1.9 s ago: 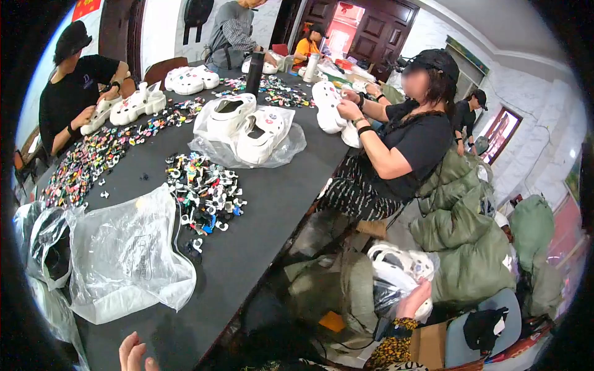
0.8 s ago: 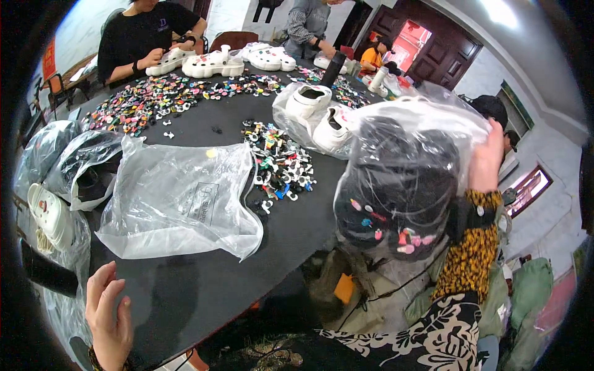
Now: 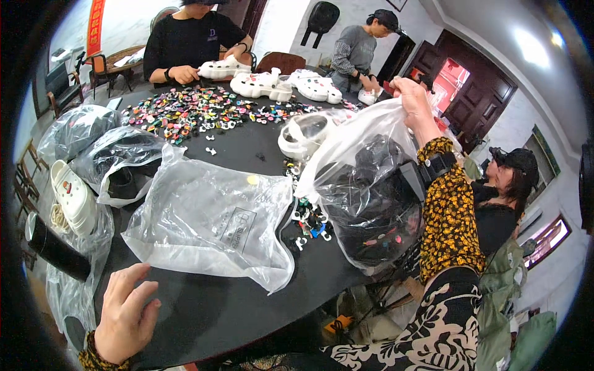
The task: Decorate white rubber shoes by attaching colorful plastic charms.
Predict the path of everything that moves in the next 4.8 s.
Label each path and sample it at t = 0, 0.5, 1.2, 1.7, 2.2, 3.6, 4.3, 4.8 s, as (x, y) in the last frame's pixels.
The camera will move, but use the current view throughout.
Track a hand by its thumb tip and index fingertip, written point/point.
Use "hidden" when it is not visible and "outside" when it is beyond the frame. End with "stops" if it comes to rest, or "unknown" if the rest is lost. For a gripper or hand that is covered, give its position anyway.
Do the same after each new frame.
white clog with blue flower and heart charms: (306, 137) (299, 136) (302, 137) (302, 137) (298, 140) (214, 208) (184, 230) (184, 231)
white clog with yellow and pink charms: (332, 121) (311, 118) (310, 118) (310, 118) (327, 121) (219, 145) (221, 205) (221, 205)
clear plastic bag for white clogs: (329, 125) (321, 122) (322, 125) (322, 125) (332, 123) (187, 151) (201, 169) (200, 171)
left hand: (152, 306)/(150, 288) (223, 275)/(234, 253) (222, 254)/(221, 238) (230, 297)/(232, 274) (207, 273)/(207, 257) (139, 197)/(145, 183) (144, 197)/(149, 187) (150, 203)/(156, 187)
right hand: (395, 79)/(390, 83) (325, 199)/(324, 181) (338, 219)/(325, 204) (307, 114)/(306, 102) (295, 139)/(299, 127) (253, 143)/(243, 134) (254, 275)/(235, 264) (241, 248)/(227, 218)

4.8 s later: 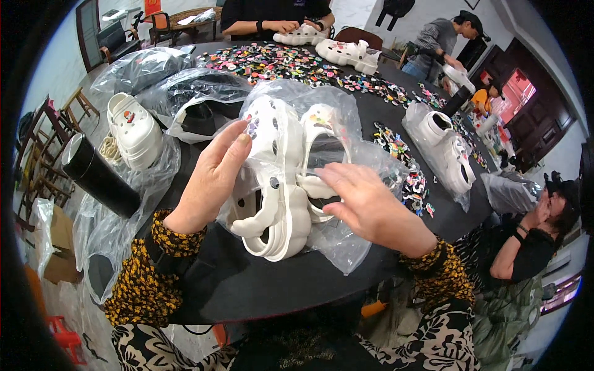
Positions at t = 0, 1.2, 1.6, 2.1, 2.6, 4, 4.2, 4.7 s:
white clog with blue flower and heart charms: (275, 176) (287, 189) (305, 209) (317, 226) (330, 232) (349, 243) (388, 247) (467, 210)
white clog with yellow and pink charms: (325, 158) (344, 196) (357, 204) (365, 206) (377, 209) (413, 185) (460, 213) (485, 161)
clear plastic bag for white clogs: (306, 116) (310, 123) (310, 136) (317, 159) (306, 167) (291, 157) (279, 152) (292, 190)
left hand: (244, 138)/(248, 125) (285, 205)/(292, 150) (274, 186)/(283, 149) (269, 196)/(265, 189) (256, 198)/(248, 194) (220, 120)/(219, 122) (202, 114)/(201, 116) (190, 157)/(183, 126)
right hand: (333, 205)/(326, 171) (311, 261)/(298, 230) (337, 246)/(351, 233) (366, 245)/(379, 246) (393, 206)/(391, 230) (486, 255)/(494, 249) (504, 251)/(500, 255) (541, 207)/(528, 224)

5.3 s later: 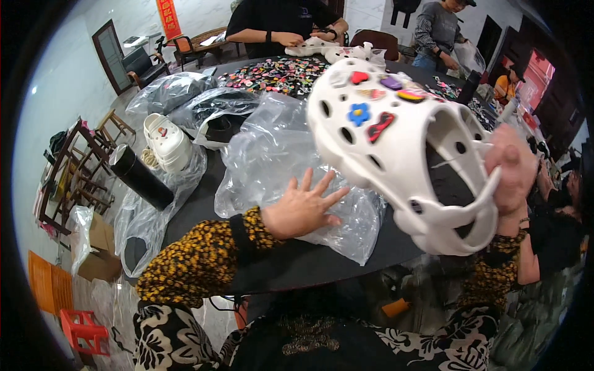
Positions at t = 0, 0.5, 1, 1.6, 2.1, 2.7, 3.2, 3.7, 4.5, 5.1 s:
white clog with blue flower and heart charms: (399, 153) (309, 176) (303, 176) (303, 182) (301, 151) (303, 161) (299, 160) (298, 149) (315, 158) (311, 164)
white clog with yellow and pink charms: (455, 116) (350, 150) (347, 157) (352, 169) (372, 157) (349, 188) (349, 188) (339, 189) (326, 219) (319, 217)
clear plastic bag for white clogs: (292, 172) (320, 127) stops
left hand: (335, 226)/(341, 189) (267, 223)/(264, 202) (295, 198)/(288, 155) (285, 176)/(290, 158) (265, 146)/(289, 132) (289, 177)/(286, 160) (319, 201)/(298, 183) (306, 187)/(299, 178) (288, 203)/(303, 185) (300, 211)/(290, 178)
right hand: (504, 157)/(494, 163) (342, 179)/(362, 183) (350, 195)/(356, 172) (379, 161)/(388, 167) (385, 191)/(400, 193) (406, 164)/(407, 160) (405, 112)/(391, 124) (365, 136)/(358, 143) (378, 136)/(364, 141) (364, 142)/(356, 143)

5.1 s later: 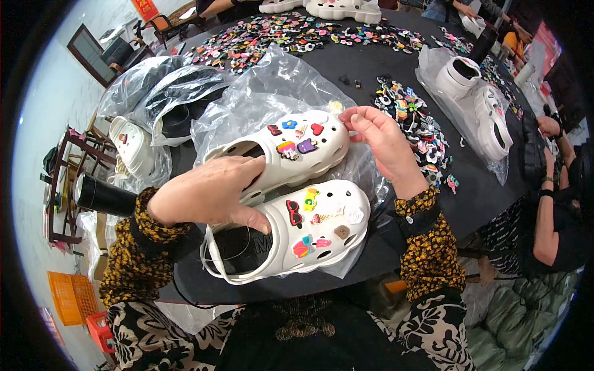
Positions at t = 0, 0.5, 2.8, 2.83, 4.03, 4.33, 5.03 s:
white clog with blue flower and heart charms: (278, 156) (278, 155) (277, 155) (276, 155) (271, 136) stops
left hand: (265, 224)/(252, 178) (271, 187)/(259, 177) (250, 214)/(243, 202) (249, 213)/(242, 203) (249, 195)/(238, 177) (281, 220)/(280, 178) (265, 199)/(253, 156)

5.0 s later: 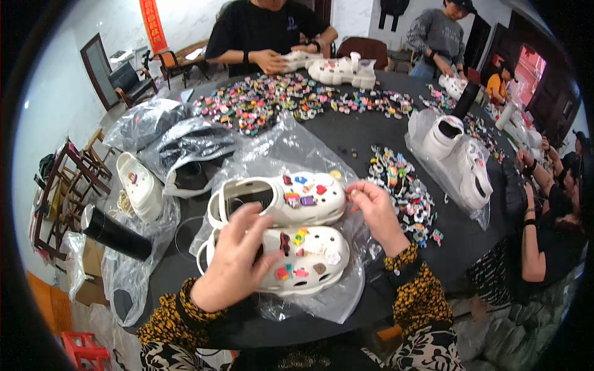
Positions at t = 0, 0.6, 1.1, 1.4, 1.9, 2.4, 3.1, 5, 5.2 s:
left hand: (277, 257)/(270, 221) (269, 245)/(262, 208) (268, 246)/(266, 213) (273, 244)/(266, 213) (273, 244)/(267, 213) (273, 247)/(267, 215) (273, 251)/(272, 217) (276, 251)/(272, 224) (276, 251)/(272, 224)
right hand: (353, 193)/(346, 191) (354, 190)/(345, 189) (354, 190)/(347, 189) (366, 176)/(358, 170) (315, 188)/(305, 180) (309, 184)/(306, 178) (304, 184)/(306, 180) (327, 177)/(323, 173) (324, 180)/(321, 176)

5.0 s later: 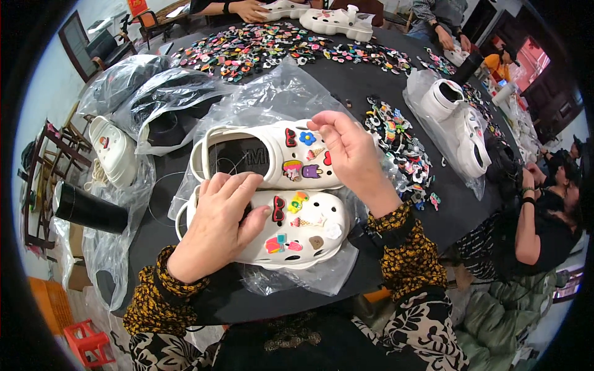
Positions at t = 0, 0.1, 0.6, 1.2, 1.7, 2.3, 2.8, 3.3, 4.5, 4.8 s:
left hand: (263, 211)/(259, 179) (264, 211)/(258, 179) (258, 212)/(256, 170) (259, 212)/(257, 174) (260, 212)/(258, 175) (265, 211)/(260, 179) (264, 211)/(261, 179) (280, 185)/(280, 184) (289, 170)/(288, 176) (295, 170)/(294, 177)
right hand: (323, 125)/(318, 121) (320, 128)/(316, 124) (301, 162)/(295, 148) (295, 178)/(286, 156) (293, 181)/(290, 165) (294, 184)/(294, 175) (293, 184)/(291, 177) (300, 179)/(291, 172) (303, 175)/(296, 168) (307, 177)/(299, 172)

